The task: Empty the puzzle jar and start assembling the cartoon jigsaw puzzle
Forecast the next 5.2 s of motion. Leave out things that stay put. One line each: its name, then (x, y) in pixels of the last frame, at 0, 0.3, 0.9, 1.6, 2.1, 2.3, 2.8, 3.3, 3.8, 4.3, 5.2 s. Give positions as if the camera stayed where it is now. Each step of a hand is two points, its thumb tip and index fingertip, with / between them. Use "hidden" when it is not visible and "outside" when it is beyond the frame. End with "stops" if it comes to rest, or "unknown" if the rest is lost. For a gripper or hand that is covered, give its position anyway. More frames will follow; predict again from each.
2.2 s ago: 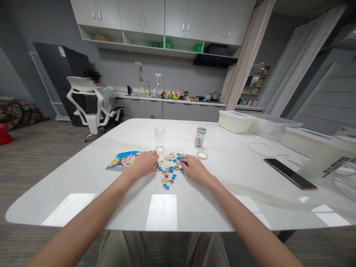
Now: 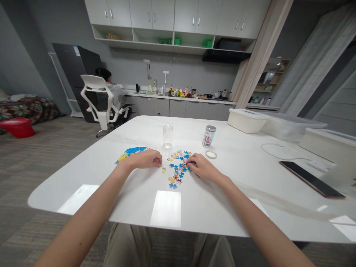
pile of colorful jigsaw pieces: (179, 166) (178, 166) (182, 166) (186, 164) (183, 161) (182, 160) (182, 159) (183, 159) (187, 158) stops
left hand: (159, 166)/(159, 167) (157, 162)/(160, 164) (164, 168)/(164, 167) (178, 184)/(179, 173) (174, 169)/(175, 168) (170, 167)/(172, 168) (171, 170)/(174, 170) (176, 180)/(181, 172) (167, 171)/(169, 166) (169, 166)/(169, 171) (176, 170)/(178, 169)
right hand: (190, 164)/(185, 166) (189, 165)/(185, 165) (196, 170)/(197, 166) (205, 162)/(200, 160) (189, 172)/(184, 170) (189, 172)/(185, 170) (189, 169)/(182, 167) (191, 166)/(187, 162) (182, 180)/(180, 178) (199, 162)/(195, 162) (198, 171)/(198, 169)

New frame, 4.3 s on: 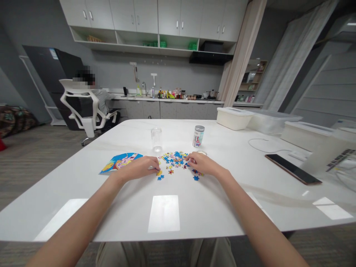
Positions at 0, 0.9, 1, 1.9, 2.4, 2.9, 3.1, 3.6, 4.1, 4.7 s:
left hand: (159, 170)/(160, 175) (167, 173)/(169, 172) (167, 173)/(170, 172) (173, 181)/(179, 176) (169, 176)/(171, 175) (168, 175)/(170, 175) (167, 175)/(169, 175) stops
right hand: (190, 163)/(186, 163) (190, 172)/(189, 170) (190, 171)/(189, 170) (188, 170)/(187, 169) (195, 167)/(191, 167) (191, 169)/(189, 169) (193, 166)/(192, 166) (190, 167)/(188, 168) (192, 170)/(192, 170) (192, 163)/(193, 166)

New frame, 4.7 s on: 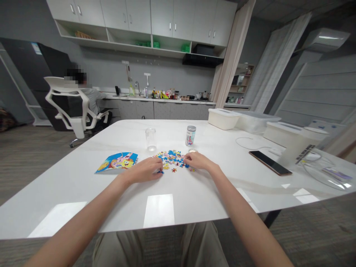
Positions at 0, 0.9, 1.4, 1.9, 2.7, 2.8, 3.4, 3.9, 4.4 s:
left hand: (161, 172)/(160, 173) (161, 166)/(160, 163) (159, 166)/(157, 163) (161, 168)/(162, 164) (161, 168)/(161, 165) (162, 168)/(161, 166) (164, 170)/(169, 163) (157, 164)/(155, 162) (159, 164)/(157, 162)
right hand: (185, 160)/(186, 163) (186, 161)/(185, 161) (186, 158)/(184, 158) (191, 156)/(190, 156) (174, 164)/(168, 162) (174, 164)/(169, 163) (172, 164)/(166, 164) (174, 165)/(171, 168) (174, 165)/(172, 169)

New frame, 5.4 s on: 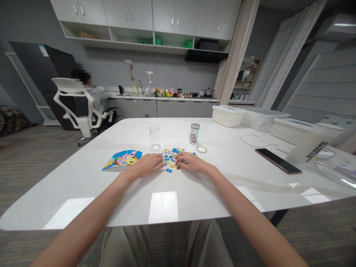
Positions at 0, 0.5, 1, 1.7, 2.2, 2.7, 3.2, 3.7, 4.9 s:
right hand: (179, 163)/(176, 167) (193, 156)/(188, 157) (182, 162)/(176, 162) (180, 161)/(177, 163) (177, 165)/(173, 166) (179, 162)/(177, 166) (179, 162)/(176, 165) (180, 161)/(178, 164) (179, 164)/(174, 167)

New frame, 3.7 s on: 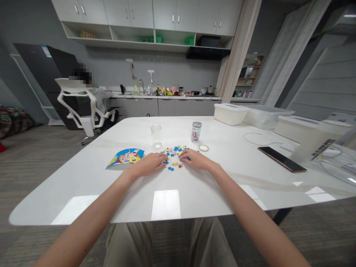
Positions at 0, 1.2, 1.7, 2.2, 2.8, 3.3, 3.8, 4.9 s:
pile of colorful jigsaw pieces: (175, 154) (175, 154) (176, 153) (176, 154) (182, 155) stops
left hand: (166, 164)/(168, 160) (165, 163)/(167, 163) (166, 163)/(167, 166) (167, 167)/(171, 169) (168, 155)/(170, 150) (168, 154)/(169, 152) (165, 152)/(165, 152) (162, 153)/(165, 154)
right hand: (182, 159)/(179, 162) (180, 163)/(176, 165) (183, 160)/(181, 165) (181, 164)/(179, 169) (196, 149)/(192, 149) (199, 152)/(196, 153) (203, 149)/(202, 152) (202, 154)/(201, 153)

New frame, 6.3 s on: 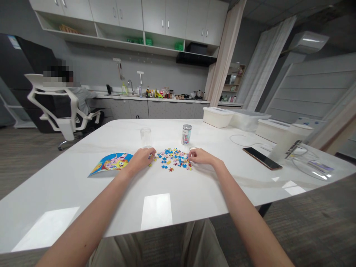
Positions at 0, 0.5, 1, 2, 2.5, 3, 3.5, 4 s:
yellow patterned jigsaw piece: hidden hidden hidden hidden (154, 155) (154, 153) (175, 181) (175, 181)
left hand: (151, 157)/(156, 155) (151, 156)/(156, 153) (157, 160)/(159, 157) (153, 157)/(157, 155) (153, 157)/(157, 155) (152, 157)/(156, 154) (174, 180)/(175, 175) (172, 172)/(173, 176)
right hand: (189, 159)/(189, 159) (189, 158)/(188, 159) (188, 158)/(188, 160) (188, 159)/(188, 159) (188, 159)/(188, 160) (188, 159)/(188, 160) (188, 159)/(187, 160) (186, 169)/(187, 169)

